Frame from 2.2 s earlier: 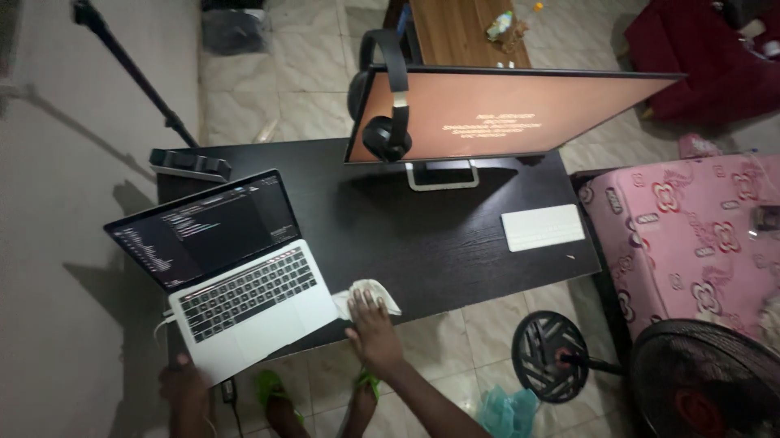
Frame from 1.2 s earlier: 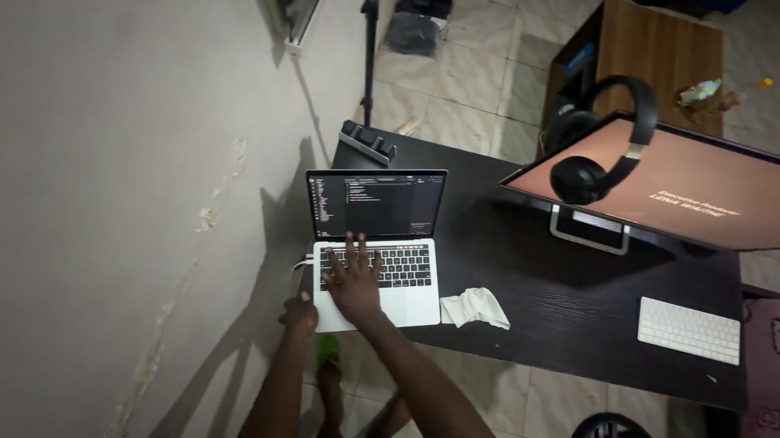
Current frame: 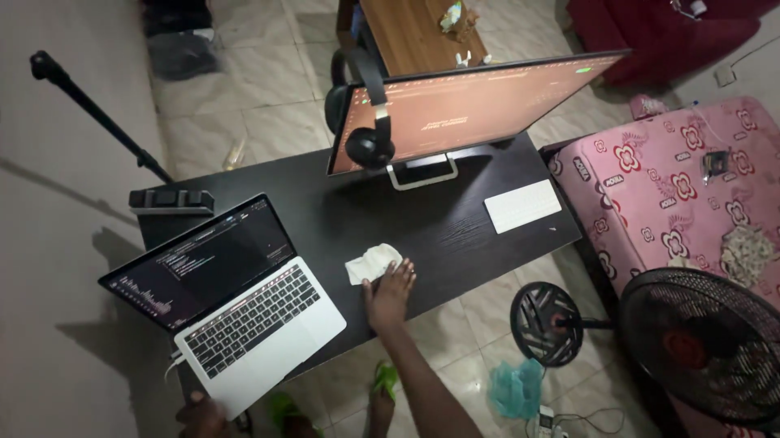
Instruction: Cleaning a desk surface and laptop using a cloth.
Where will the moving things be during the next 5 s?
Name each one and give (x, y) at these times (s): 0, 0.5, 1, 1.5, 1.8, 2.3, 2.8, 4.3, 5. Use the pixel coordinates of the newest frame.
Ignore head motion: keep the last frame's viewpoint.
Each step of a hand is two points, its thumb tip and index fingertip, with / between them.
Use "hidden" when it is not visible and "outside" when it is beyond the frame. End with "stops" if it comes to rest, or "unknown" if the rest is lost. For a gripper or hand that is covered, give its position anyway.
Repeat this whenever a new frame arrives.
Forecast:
white cloth: (375, 265) (394, 290) (411, 287) (409, 269) (423, 268) (403, 276) (389, 266) (436, 216) (432, 203)
right hand: (367, 282)/(395, 263) (389, 284)/(411, 270) (398, 291)/(410, 263) (396, 266)/(411, 246) (413, 272)/(428, 252) (395, 286)/(406, 263) (378, 276)/(393, 252) (422, 226)/(426, 211) (417, 211)/(434, 190)

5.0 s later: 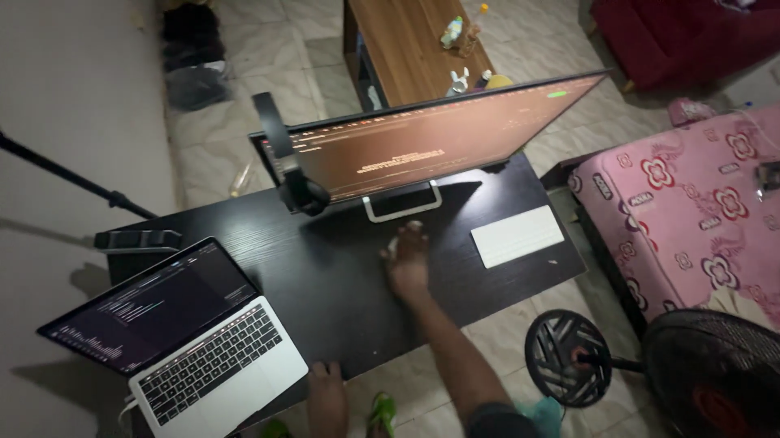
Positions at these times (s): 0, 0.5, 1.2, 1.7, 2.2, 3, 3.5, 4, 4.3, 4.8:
white cloth: (406, 241) (319, 322) (357, 295) (353, 296) (355, 294) (438, 275) (443, 261) (435, 273) (341, 246) (276, 215)
left hand: (344, 384)/(337, 369) (260, 419)/(235, 403) (241, 423)/(230, 399) (246, 420)/(241, 391) (267, 436)/(262, 416) (326, 379)/(325, 362) (346, 377)/(334, 359) (339, 369)/(334, 363) (342, 365)/(340, 362) (350, 370)/(347, 373)
right hand: (383, 253)/(402, 229) (313, 341)/(305, 313) (346, 309)/(353, 283) (342, 312)/(349, 285) (342, 311)/(350, 283) (420, 284)/(434, 264) (431, 266)/(449, 247) (398, 271)/(414, 252) (312, 261)/(321, 233) (247, 231)/(251, 202)

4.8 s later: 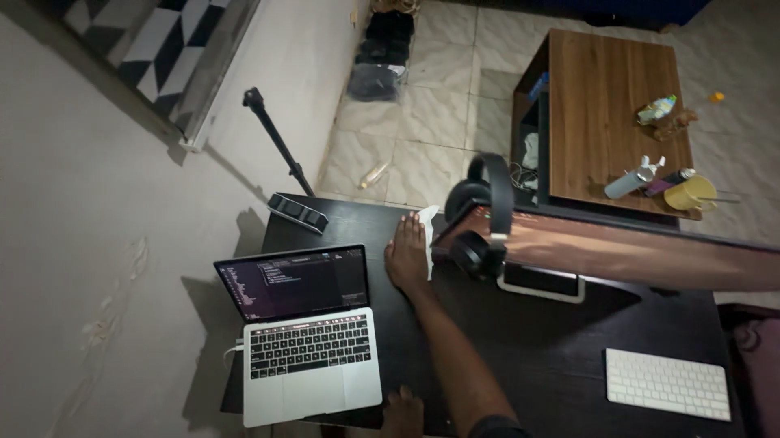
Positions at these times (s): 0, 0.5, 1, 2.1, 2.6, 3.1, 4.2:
white cloth: (422, 237) (404, 228) (479, 275) (499, 374) (572, 391) (462, 367) (430, 331)
right hand: (391, 241)/(405, 216) (381, 239)/(380, 212) (440, 268)/(452, 243) (483, 391)/(493, 356) (554, 396)/(564, 369) (458, 391)/(455, 362) (402, 346)/(428, 312)

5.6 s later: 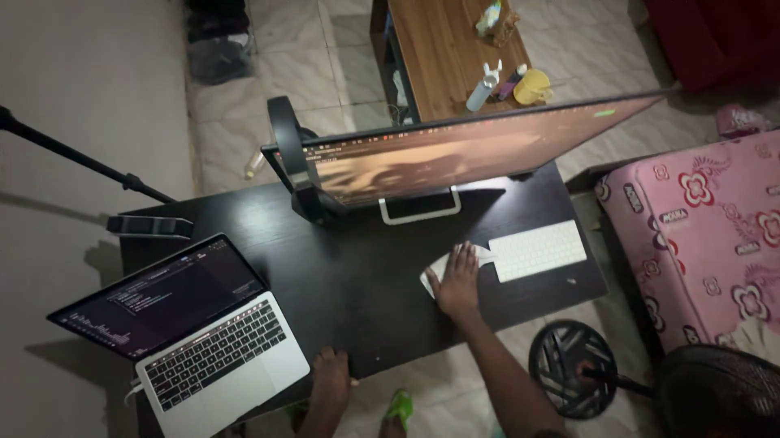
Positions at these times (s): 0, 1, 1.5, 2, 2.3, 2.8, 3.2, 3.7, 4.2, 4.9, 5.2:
white cloth: (453, 268) (464, 306) (387, 269) (354, 311) (434, 335) (388, 271) (318, 271) (316, 278) (349, 299) (392, 286) (379, 320)
left hand: (353, 382)/(342, 361) (354, 383)/(346, 361) (354, 382)/(347, 364) (358, 387)/(345, 361) (354, 384)/(341, 362) (349, 383)/(333, 367) (344, 376)/(343, 373) (239, 435)/(219, 404) (238, 417)/(225, 409) (242, 418)/(231, 393) (238, 418)/(221, 400)
right hand: (426, 271)/(457, 248) (438, 315)/(459, 283) (362, 280)/(384, 248) (341, 342)/(339, 307) (411, 346)/(433, 304) (362, 278)/(389, 258) (291, 284)/(319, 251) (291, 293)/(314, 258) (321, 303)/(349, 278) (369, 291)/(397, 268) (360, 328)/(383, 292)

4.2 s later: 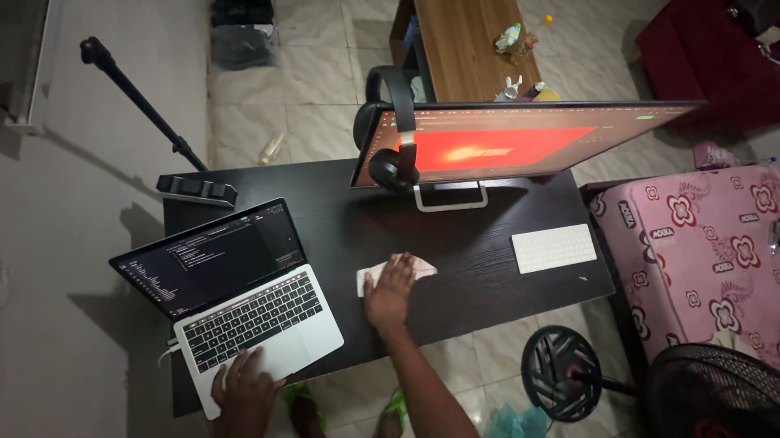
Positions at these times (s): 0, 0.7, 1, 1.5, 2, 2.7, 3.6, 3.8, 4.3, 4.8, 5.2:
white cloth: (395, 274) (432, 266) (423, 295) (470, 279) (468, 281) (457, 275) (471, 278) (477, 293) (471, 293) (470, 293) (491, 280)
left hand: (283, 383)/(270, 374) (287, 383)/(276, 358) (283, 382)/(267, 364) (286, 388)/(263, 378) (284, 384)/(262, 371) (282, 385)/(262, 376) (277, 386)/(272, 358) (277, 383)/(274, 354) (277, 384)/(271, 357) (278, 383)/(275, 355) (315, 378)/(285, 347)
right hand: (368, 276)/(395, 255) (410, 270)/(437, 250) (405, 302)/(426, 270) (451, 281)/(477, 262) (447, 284)/(472, 263) (437, 279)/(459, 256) (452, 278)/(475, 260) (460, 292)/(481, 273) (452, 296)/(470, 273) (451, 296)/(470, 275) (469, 275)/(499, 263)

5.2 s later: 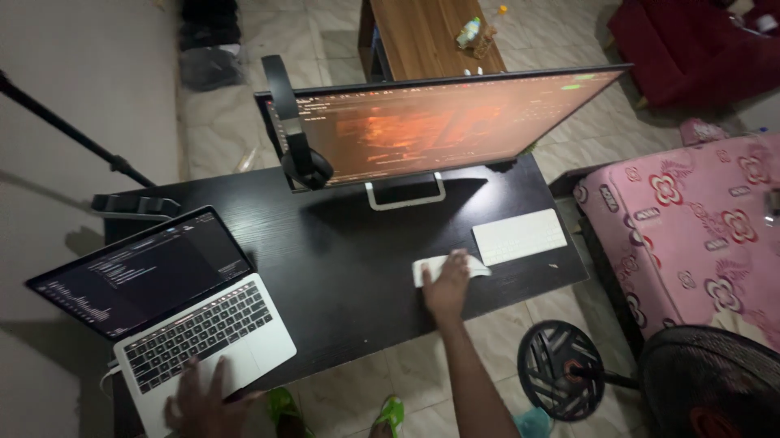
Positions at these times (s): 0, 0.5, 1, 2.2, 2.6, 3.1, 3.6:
white cloth: (447, 269) (440, 286) (449, 231) (402, 228) (417, 287) (394, 223) (365, 283)
left hand: (261, 388)/(226, 358) (328, 321)/(314, 293) (342, 315)/(321, 290) (324, 309)/(310, 288) stops
right hand: (424, 266)/(454, 251) (420, 297)/(438, 262) (422, 231)/(451, 212) (383, 236)/(407, 210) (402, 299)/(416, 263) (370, 226)/(398, 202) (355, 304)/(357, 264)

